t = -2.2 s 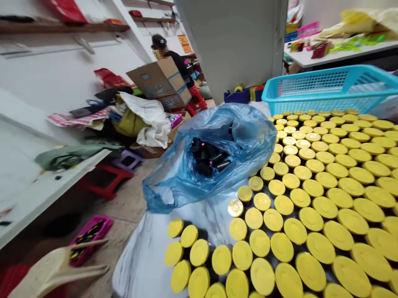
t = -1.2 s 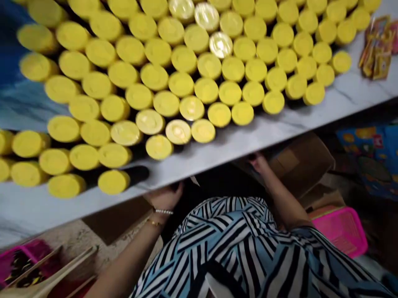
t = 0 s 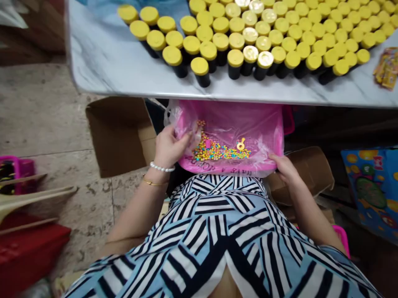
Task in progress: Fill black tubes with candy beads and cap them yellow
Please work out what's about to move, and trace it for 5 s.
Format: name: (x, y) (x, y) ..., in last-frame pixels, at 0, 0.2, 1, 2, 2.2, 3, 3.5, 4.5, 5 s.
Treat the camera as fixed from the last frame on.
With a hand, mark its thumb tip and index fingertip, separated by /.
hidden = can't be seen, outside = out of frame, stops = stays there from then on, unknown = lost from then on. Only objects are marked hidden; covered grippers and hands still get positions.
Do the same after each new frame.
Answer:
pink basket lined with a plastic bag: (229, 137) (227, 135) (216, 130) (216, 150) stops
black tube: hidden hidden (214, 159) (203, 161) (203, 165) (101, 94) (107, 84) (104, 91) (107, 94)
yellow flip cap: (241, 145) (241, 145) (241, 145) (241, 145) (241, 145) (225, 141) (115, 84) (108, 81) (110, 84)
right hand: (274, 157)/(276, 158) (287, 156)/(287, 144) (216, 163)/(218, 158) (211, 162)/(217, 153) (219, 160)/(221, 154) (226, 140)/(232, 145) (107, 70)/(119, 63) (91, 62)/(122, 72) (90, 61)/(120, 73)

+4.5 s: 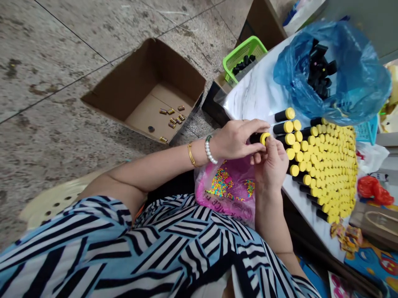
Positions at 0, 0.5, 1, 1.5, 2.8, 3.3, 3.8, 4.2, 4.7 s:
black tube: (256, 138) (255, 141) (255, 138) (252, 152) (254, 142) (252, 139) (253, 141) stops
yellow flip cap: (265, 139) (265, 142) (262, 138) (258, 151) (262, 140) (265, 141) (262, 142) stops
left hand: (269, 145)/(276, 129) (269, 148)/(275, 127) (268, 147)/(277, 134) (265, 154)/(269, 153) (267, 144)/(264, 139) (269, 139)/(270, 138) (259, 147)/(270, 134) (258, 146)/(270, 138) (260, 147)/(268, 134)
right hand: (276, 135)/(274, 142) (276, 134)/(274, 143) (275, 134)/(271, 143) (269, 148)/(266, 154) (272, 140)/(270, 143) (270, 140)/(267, 143) (272, 137)/(274, 142) (272, 133)/(274, 142) (270, 133)/(274, 142)

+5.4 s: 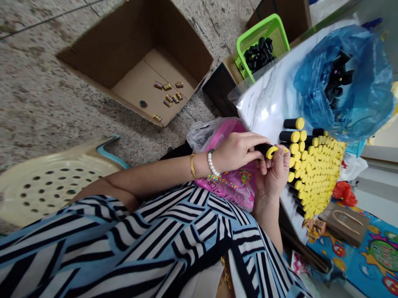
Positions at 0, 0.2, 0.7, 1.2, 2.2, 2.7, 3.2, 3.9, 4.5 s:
black tube: (262, 150) (265, 150) (261, 145) (262, 137) (266, 143) (262, 144) (259, 172) (251, 182) (265, 187)
yellow flip cap: (271, 152) (273, 154) (270, 149) (270, 146) (274, 149) (275, 157) (262, 185) (257, 197) (268, 203)
left hand: (267, 153)/(276, 146) (266, 151)/(278, 146) (265, 150)/(275, 142) (282, 145)/(277, 148) (270, 154)/(282, 144) (268, 155)/(272, 143) (262, 176)/(277, 168) (259, 190)/(263, 180) (271, 196)/(266, 180)
right hand: (287, 149)/(282, 151) (289, 151)/(282, 152) (282, 146)/(278, 149) (280, 143)/(277, 148) (291, 152)/(280, 149) (290, 156)/(285, 161) (271, 178)/(270, 176) (265, 187)/(263, 187) (275, 193)/(275, 187)

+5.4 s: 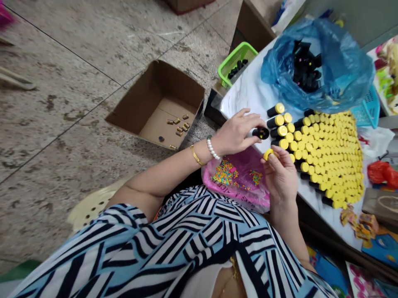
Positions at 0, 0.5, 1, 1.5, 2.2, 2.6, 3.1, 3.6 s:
black tube: (261, 133) (255, 135) (254, 134) (254, 136) (257, 135) (253, 143) (258, 139) (261, 138)
yellow flip cap: (268, 155) (264, 134) (262, 133) (262, 135) (262, 134) (256, 141) (263, 137) (265, 135)
left hand: (264, 141)/(269, 132) (264, 141)/(262, 132) (262, 139)/(261, 132) (258, 141)/(263, 133) (269, 131)/(265, 143) (271, 134)/(261, 147) (265, 147)/(264, 137) (270, 150)/(273, 131)
right hand: (275, 155)/(279, 148) (273, 131)/(274, 135) (273, 130)/(273, 135) (274, 131)/(273, 137) (278, 133)/(272, 136) (269, 135)/(270, 137) (274, 161)/(272, 154) (276, 189)/(279, 189)

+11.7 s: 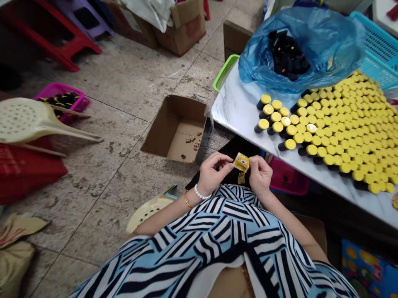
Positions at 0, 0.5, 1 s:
right hand: (257, 160)/(253, 166) (259, 161)/(253, 163) (252, 174)/(252, 173)

